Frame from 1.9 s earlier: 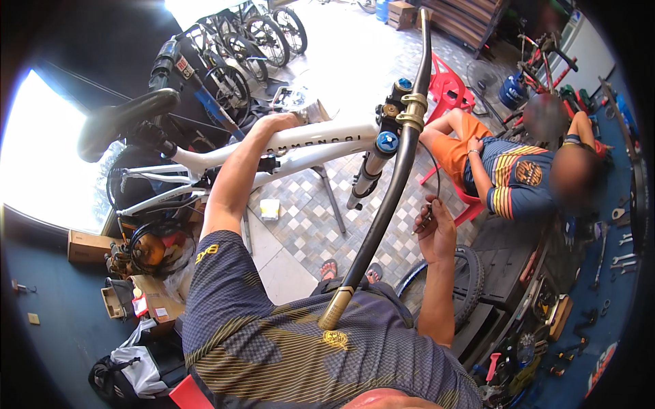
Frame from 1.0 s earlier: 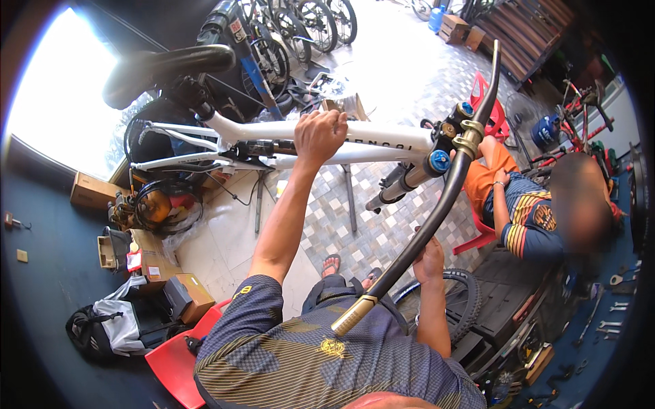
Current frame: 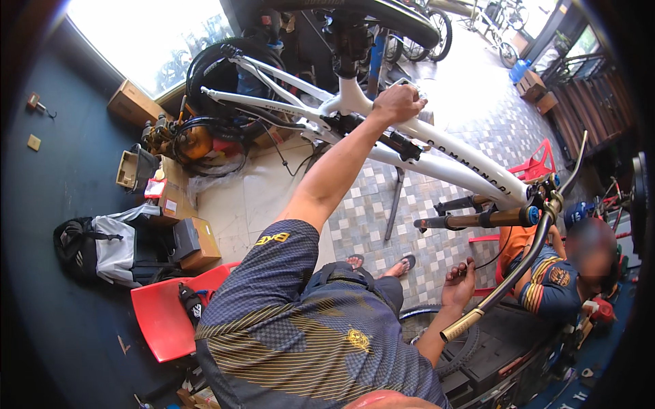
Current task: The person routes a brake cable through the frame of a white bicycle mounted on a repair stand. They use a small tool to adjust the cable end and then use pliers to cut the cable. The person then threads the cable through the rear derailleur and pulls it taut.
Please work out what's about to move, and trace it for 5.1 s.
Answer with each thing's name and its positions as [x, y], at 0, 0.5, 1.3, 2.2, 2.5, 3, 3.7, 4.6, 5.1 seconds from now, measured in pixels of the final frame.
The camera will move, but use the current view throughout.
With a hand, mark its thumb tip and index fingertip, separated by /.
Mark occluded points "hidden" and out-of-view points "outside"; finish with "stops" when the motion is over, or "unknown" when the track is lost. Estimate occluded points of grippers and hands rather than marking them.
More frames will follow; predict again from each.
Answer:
black brake cable: [498, 255] [501, 257] [499, 260] [501, 256] [506, 256] [501, 253] [514, 240] [506, 243] [503, 244]
left hand: [426, 103]/[414, 105] [427, 104]/[417, 105] [427, 107]/[416, 107] [422, 101]/[414, 101] [421, 102]/[411, 102] [422, 101]/[412, 101] [422, 101]/[412, 102] [422, 99]/[413, 101] [387, 187]/[382, 188]
right hand: [473, 264]/[469, 258] [481, 267]/[476, 262] [481, 273]/[476, 268] [477, 275]/[477, 269] [482, 275]/[482, 271] [477, 267]/[477, 262] [502, 254]/[502, 246] [470, 255]/[464, 256] [477, 256]/[478, 254]

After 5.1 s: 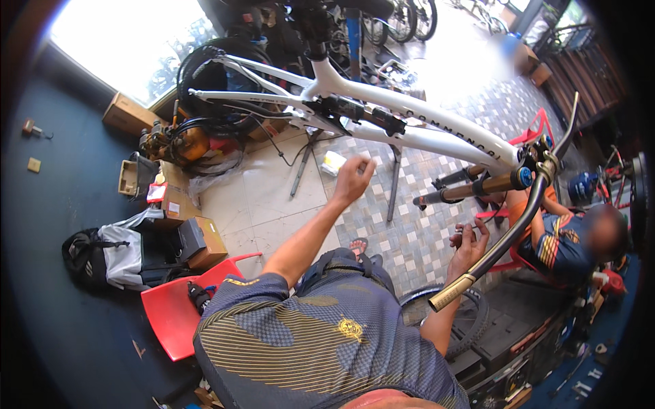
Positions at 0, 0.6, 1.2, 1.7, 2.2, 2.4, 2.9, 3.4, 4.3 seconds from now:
black brake cable: [498, 210] [489, 212] [356, 150] [290, 128] [281, 109] [280, 108] [275, 107] [274, 107] [380, 119]
left hand: [373, 163]/[369, 165] [269, 126]/[274, 131] [260, 109]/[255, 92] [257, 107]/[264, 111] [268, 91]/[273, 97] [263, 88]/[269, 92] [252, 83]/[259, 89] [251, 84]/[260, 94] [298, 111]/[303, 112]
right hand: [472, 224]/[474, 222] [466, 227]/[467, 221] [476, 226]/[479, 221] [478, 222]/[481, 220] [479, 228]/[482, 227] [486, 226]/[488, 224] [492, 227]/[494, 227] [507, 236]/[509, 233] [498, 241]/[500, 239]

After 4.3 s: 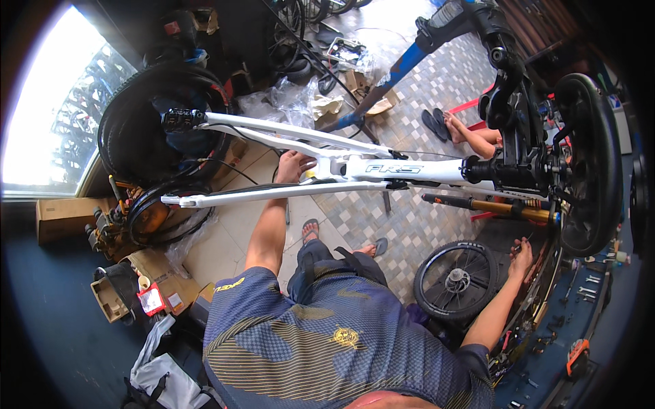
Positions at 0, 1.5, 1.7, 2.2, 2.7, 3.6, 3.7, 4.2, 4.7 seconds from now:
black brake cable: [420, 153] [293, 158] [304, 164] hidden hidden hidden hidden [544, 247] [544, 245]
left hand: [304, 150]/[310, 149] [298, 185]/[301, 186] [283, 155]/[269, 146] [245, 135]/[248, 140] [234, 131]/[250, 133] [279, 131]/[295, 131] [293, 131]/[295, 133] stops
right hand: [524, 240]/[523, 237] [537, 262]/[536, 257] [533, 256]/[532, 252] [530, 256]/[529, 252] [533, 257]/[532, 252] [536, 263]/[535, 259] [537, 257]/[536, 252] stops

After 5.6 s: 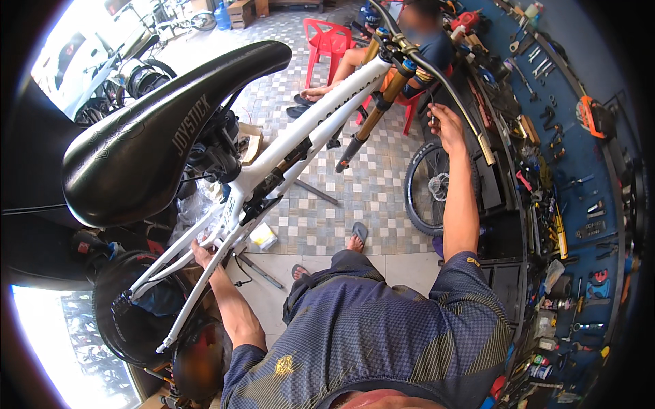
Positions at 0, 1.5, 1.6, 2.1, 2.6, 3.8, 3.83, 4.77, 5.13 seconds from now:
black brake cable: [430, 96] [433, 97] [422, 95] [369, 89] [320, 87] [367, 121] [367, 122] [381, 87] [346, 129]
left hand: [192, 239]/[199, 235] [191, 243]/[196, 240] [195, 241]/[200, 239] [272, 245]/[276, 246] [347, 119]/[330, 103] [364, 141]/[358, 146] [364, 140]/[358, 145] [380, 99]/[380, 87] [378, 98]/[380, 97]
right hand: [433, 108]/[429, 107] [434, 111]/[431, 109] [439, 110]/[436, 107] [414, 87]/[412, 80] [381, 78]/[378, 68] [409, 86]/[406, 90] [407, 86]/[406, 90] [395, 78]/[391, 71] [387, 92]/[385, 88]

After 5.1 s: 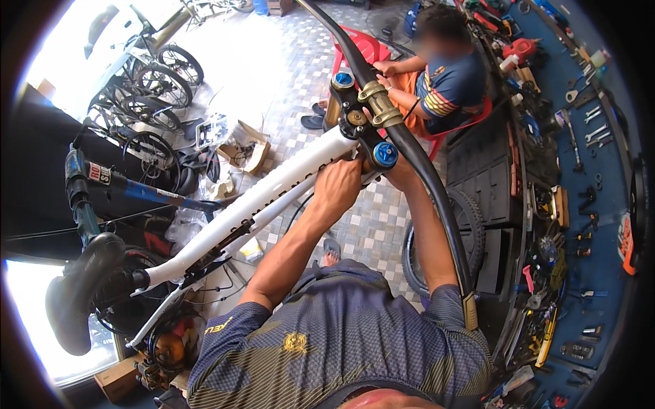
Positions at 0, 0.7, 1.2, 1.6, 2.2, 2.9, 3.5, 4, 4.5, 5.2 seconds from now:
black brake cable: [299, 210] [401, 165] [255, 236] [241, 252] [243, 246] [246, 248] [248, 244] [269, 233] [282, 216] [285, 222]
small thin metal tool: hidden [479, 186] [446, 224] [434, 231] [421, 238] [410, 236] [419, 225] hidden hidden hidden
left hand: [350, 173]/[355, 171] [340, 216]/[340, 198] [234, 264]/[237, 259] [212, 274]/[216, 270] [217, 261]/[214, 259] [206, 273]/[209, 271] [206, 270]/[206, 263] stops
right hand: [373, 159]/[372, 151] [461, 177]/[454, 167] [452, 210]/[446, 190] [436, 219]/[428, 202] [423, 231]/[418, 210] [415, 226]/[409, 208] [430, 213]/[417, 193] [450, 198]/[431, 178] [452, 188]/[431, 176] [468, 194]/[451, 196]

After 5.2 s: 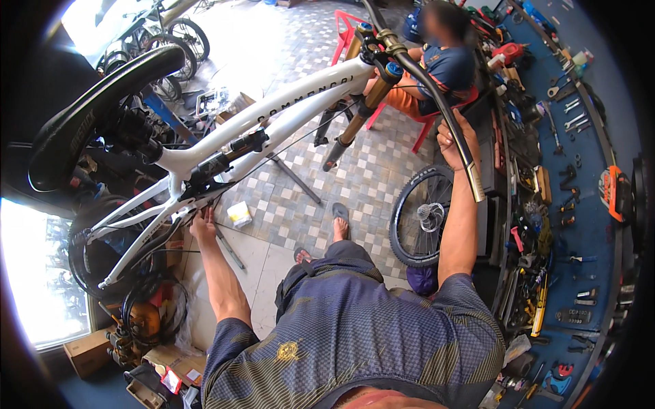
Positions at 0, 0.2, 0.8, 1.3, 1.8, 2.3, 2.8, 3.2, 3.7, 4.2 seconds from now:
black brake cable: [297, 141] [288, 155] [283, 144] [302, 124] [305, 124] [303, 126] [301, 127] [289, 164] [309, 144] [283, 201]
small thin metal tool: hidden hidden [466, 120] [473, 123] [463, 130] [464, 132] [462, 131] [440, 137] hidden hidden
left hand: [199, 210]/[199, 209] [206, 206]/[210, 205] [241, 182]/[244, 177] [272, 147]/[278, 146] [272, 146]/[277, 146] [272, 146]/[277, 145] [273, 146]/[278, 145] [272, 177]/[278, 178] [301, 166]/[298, 164] [358, 115]/[353, 106]
right hand: [458, 111]/[444, 111] [457, 109]/[443, 109] [474, 104]/[456, 96] [478, 108]/[457, 100] [470, 116]/[451, 108] [469, 116]/[450, 107] [468, 117]/[450, 108] [441, 122]/[430, 117] [398, 84]/[393, 79] [378, 79]/[370, 73]

